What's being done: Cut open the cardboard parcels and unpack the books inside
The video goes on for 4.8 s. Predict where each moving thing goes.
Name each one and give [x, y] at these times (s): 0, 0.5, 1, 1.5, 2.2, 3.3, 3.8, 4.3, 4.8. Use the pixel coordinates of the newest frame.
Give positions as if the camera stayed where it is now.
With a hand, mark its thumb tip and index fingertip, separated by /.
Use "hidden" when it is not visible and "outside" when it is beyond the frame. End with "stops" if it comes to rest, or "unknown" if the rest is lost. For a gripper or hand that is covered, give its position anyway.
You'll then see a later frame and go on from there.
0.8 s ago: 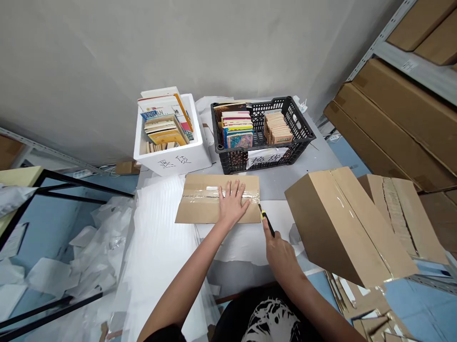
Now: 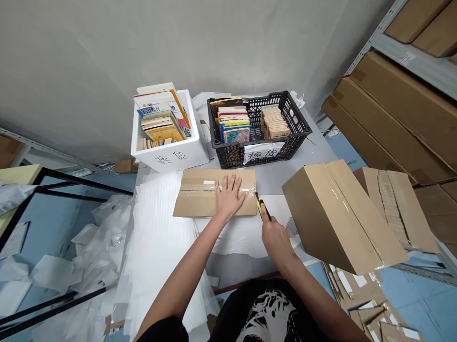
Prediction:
small cardboard parcel: [215, 194] [215, 194] [217, 195] [220, 201] [222, 221] [227, 230] [226, 229] [228, 230] [232, 222]
black and yellow utility knife: [264, 210] [263, 219] [279, 219] [276, 236] stops
right hand: [272, 226]/[263, 205] [271, 239]/[261, 216] [284, 238]/[277, 216] [266, 205]/[263, 197] [244, 209]/[243, 188] [217, 194]/[213, 186] [207, 193]/[202, 184] [199, 186]/[203, 185] [225, 162]/[225, 159]

